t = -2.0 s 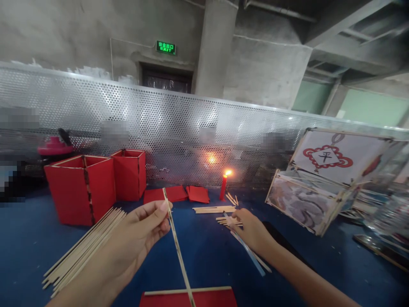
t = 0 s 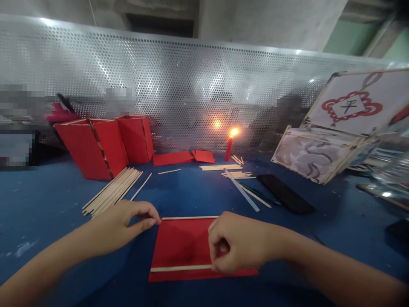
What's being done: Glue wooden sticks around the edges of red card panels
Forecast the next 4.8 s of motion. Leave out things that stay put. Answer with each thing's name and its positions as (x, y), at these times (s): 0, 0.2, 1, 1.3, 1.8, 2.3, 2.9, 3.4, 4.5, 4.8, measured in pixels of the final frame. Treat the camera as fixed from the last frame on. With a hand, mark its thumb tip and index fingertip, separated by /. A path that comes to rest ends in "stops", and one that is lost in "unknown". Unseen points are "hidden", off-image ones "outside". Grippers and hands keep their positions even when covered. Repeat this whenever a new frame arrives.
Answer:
long wooden stick: (201, 267) (201, 270) (199, 273) stops
left hand: (157, 220)/(161, 226) (152, 216)/(154, 221) (139, 242)/(134, 244) (139, 254)/(137, 255) (140, 258)/(137, 260) (155, 267)/(153, 273) (155, 271)/(150, 270) (155, 272)/(151, 271) (155, 271)/(150, 270) (159, 275)/(149, 265)
right hand: (222, 270)/(220, 275) (223, 269)/(224, 278) (223, 274)/(223, 280) (222, 275)/(223, 280) (223, 278)/(224, 283) (223, 279)/(223, 284) (222, 277)/(223, 284) (219, 277)/(222, 286) (218, 276)/(222, 289) (221, 276)/(225, 289)

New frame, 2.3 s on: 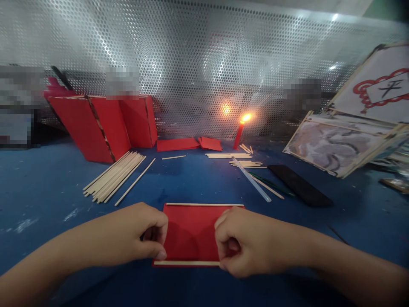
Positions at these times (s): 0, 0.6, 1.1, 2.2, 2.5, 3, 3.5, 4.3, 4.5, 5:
left hand: (158, 252)/(156, 258) (158, 256)/(153, 255) (159, 257)/(154, 256) (159, 256)/(153, 255) (162, 260)/(152, 250) (162, 261)/(151, 249) (163, 263)/(151, 247) (164, 262)/(151, 248) (164, 260)/(152, 246) (160, 259)/(154, 250)
right hand: (231, 268)/(232, 274) (230, 266)/(232, 274) (227, 266)/(231, 276) (226, 265)/(231, 280) (230, 265)/(234, 279) (226, 263)/(234, 278) (227, 274)/(228, 271) (260, 265)/(263, 275) (260, 259)/(264, 276) (264, 260)/(267, 274)

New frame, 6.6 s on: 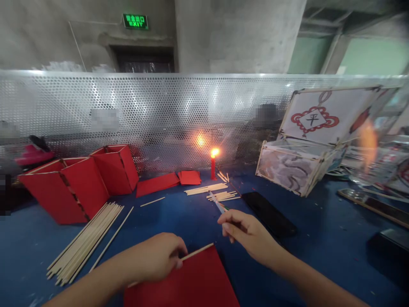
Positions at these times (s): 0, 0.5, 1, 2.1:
red card panel: (185, 286) (179, 240) (196, 238) (194, 242)
long wooden stick: hidden (193, 258) (218, 231) (215, 234)
left hand: (178, 262)/(186, 263) (174, 220)/(177, 223) (178, 228)/(179, 234) (174, 233)/(170, 244)
right hand: (222, 225)/(219, 224) (219, 222)/(208, 217) (213, 233)/(215, 237) (211, 235)/(214, 241)

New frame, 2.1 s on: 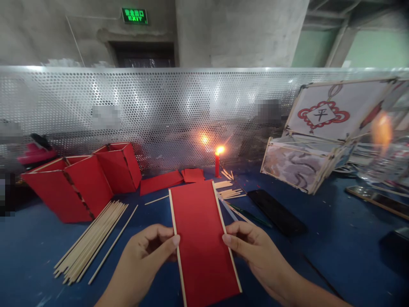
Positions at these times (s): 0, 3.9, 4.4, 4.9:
red card panel: (202, 241) (189, 263) stops
long wooden stick: (225, 234) (204, 256) stops
short wooden stick: hidden (206, 194) (189, 241) (190, 239)
right hand: (220, 234)/(222, 241) (219, 195)/(219, 200) (203, 236)/(201, 242) (203, 235)/(198, 241)

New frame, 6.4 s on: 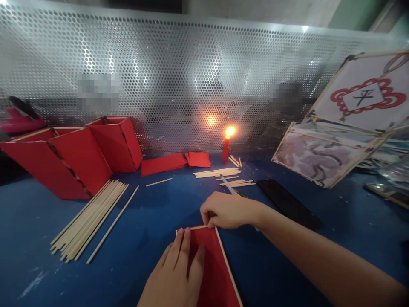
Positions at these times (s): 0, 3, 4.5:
translucent glue stick: (238, 199) (311, 104) (263, 138)
short wooden stick: (195, 228) hidden (190, 187)
right hand: (213, 223)/(207, 231) (302, 88)/(294, 100) (260, 127)/(258, 128)

